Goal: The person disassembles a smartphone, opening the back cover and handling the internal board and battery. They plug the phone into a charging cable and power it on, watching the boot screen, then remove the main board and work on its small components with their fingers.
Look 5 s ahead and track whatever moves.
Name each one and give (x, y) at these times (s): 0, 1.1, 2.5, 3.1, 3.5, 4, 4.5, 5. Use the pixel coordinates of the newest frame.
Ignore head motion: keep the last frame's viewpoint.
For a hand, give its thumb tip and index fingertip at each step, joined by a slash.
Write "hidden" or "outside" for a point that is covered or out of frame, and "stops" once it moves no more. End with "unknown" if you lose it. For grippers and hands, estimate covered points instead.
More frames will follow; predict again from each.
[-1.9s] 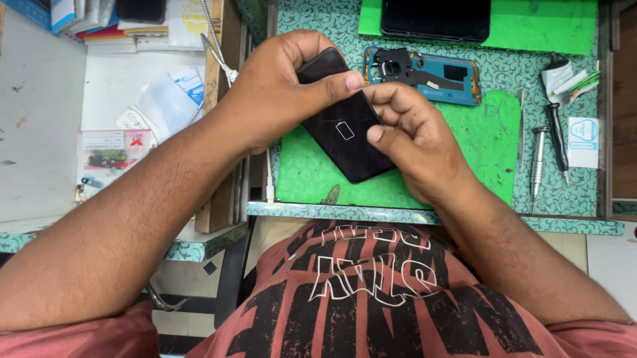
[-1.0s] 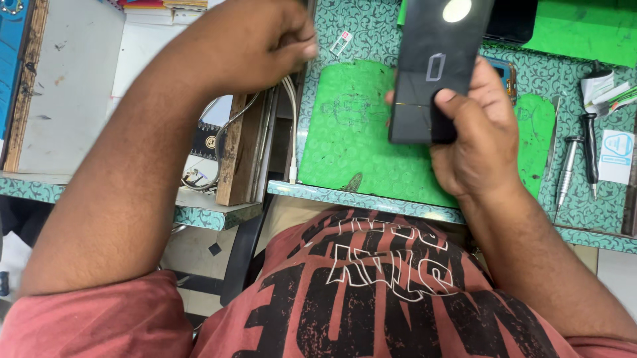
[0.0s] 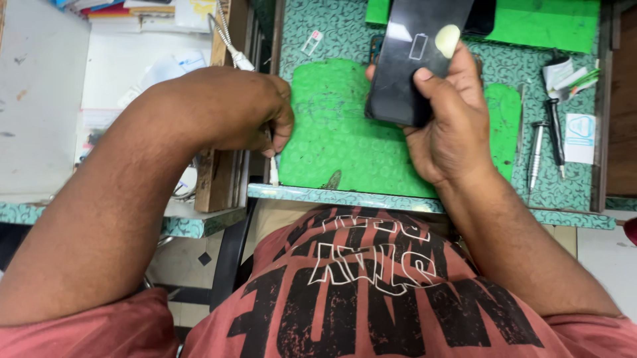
black Redmi smartphone: (418, 50) (458, 24) (475, 33) (453, 44) (426, 50) (409, 50) outside outside
white charging cable: (273, 164) (354, 87) (373, 99) (318, 130) stops
left hand: (261, 151)/(271, 150) (358, 94)/(371, 88) (371, 107)/(379, 115) (367, 97)/(367, 66) (375, 84)/(384, 32) (390, 50)/(401, 4) outside outside
right hand: (421, 74)/(421, 34) (445, 53)/(458, 12) (437, 70)/(475, 25) (411, 95)/(445, 37) (402, 98)/(419, 42) (403, 96)/(402, 42) (453, 51)/(448, 38) outside/(573, 315)

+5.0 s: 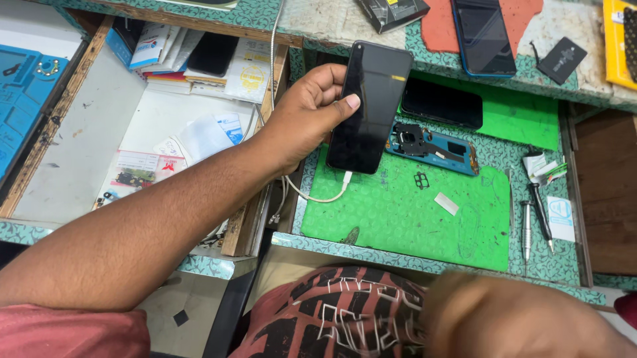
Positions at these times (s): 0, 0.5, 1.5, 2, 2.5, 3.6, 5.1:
black Redmi smartphone: (368, 107) (369, 100) (363, 109) (359, 117) (363, 129) (384, 127) (384, 128)
left hand: (357, 100)/(364, 82) (355, 92)/(363, 78) (345, 98)/(354, 86) (339, 103)/(350, 93) (346, 117)/(358, 107) (363, 165)/(372, 91) (365, 175)/(370, 89)
right hand: outside (461, 133)/(440, 156) (402, 157)/(405, 134) (396, 156)/(397, 113) (390, 158)/(391, 114) (402, 152)/(404, 114) (401, 152)/(403, 115)

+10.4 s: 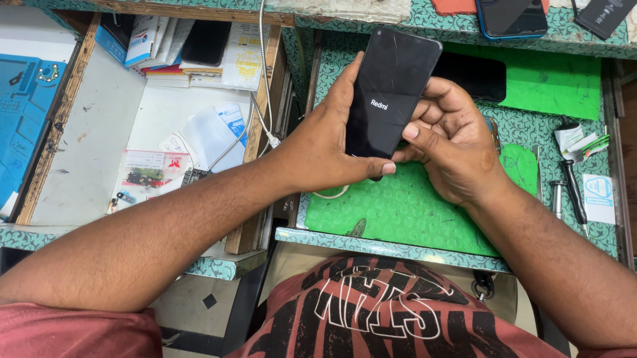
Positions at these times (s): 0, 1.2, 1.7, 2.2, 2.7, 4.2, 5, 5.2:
left hand: (389, 172)/(360, 48) (392, 169)/(370, 44) (384, 168)/(371, 58) (386, 174)/(373, 55) (385, 175)/(368, 56) (386, 175)/(376, 53) (394, 174)/(380, 48) (393, 175)/(373, 49)
right hand: (411, 128)/(410, 82) (414, 122)/(415, 89) (413, 121)/(416, 92) (418, 114)/(419, 98) (417, 113)/(417, 99) (420, 116)/(423, 100) stops

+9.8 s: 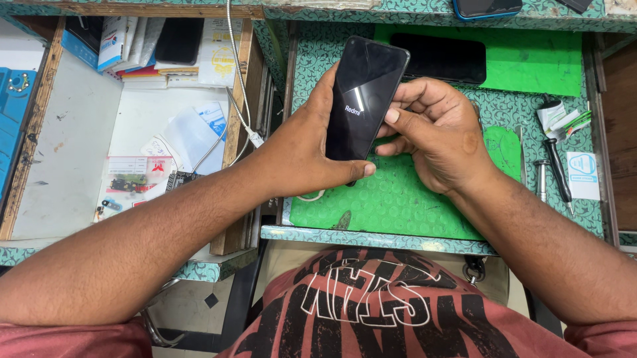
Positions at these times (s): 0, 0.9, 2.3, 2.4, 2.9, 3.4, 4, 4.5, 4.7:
black Redmi smartphone: (363, 104) (361, 101) (375, 85) (377, 85) (326, 70) (335, 84) (351, 86) (357, 72) (356, 67)
left hand: (367, 172)/(344, 53) (366, 169)/(338, 50) (379, 157)/(350, 28) (377, 158)/(340, 30) (310, 93)/(364, 78) (303, 75)/(380, 70) (311, 64)/(386, 75) (310, 37)/(391, 57) (309, 31)/(391, 48)
right hand: (392, 111)/(388, 98) (391, 111)/(387, 97) (407, 103)/(406, 90) (408, 104)/(407, 91) (411, 108)/(392, 97) (401, 120)/(411, 70) (397, 124)/(407, 52) (399, 118)/(414, 42) (400, 115)/(421, 36)

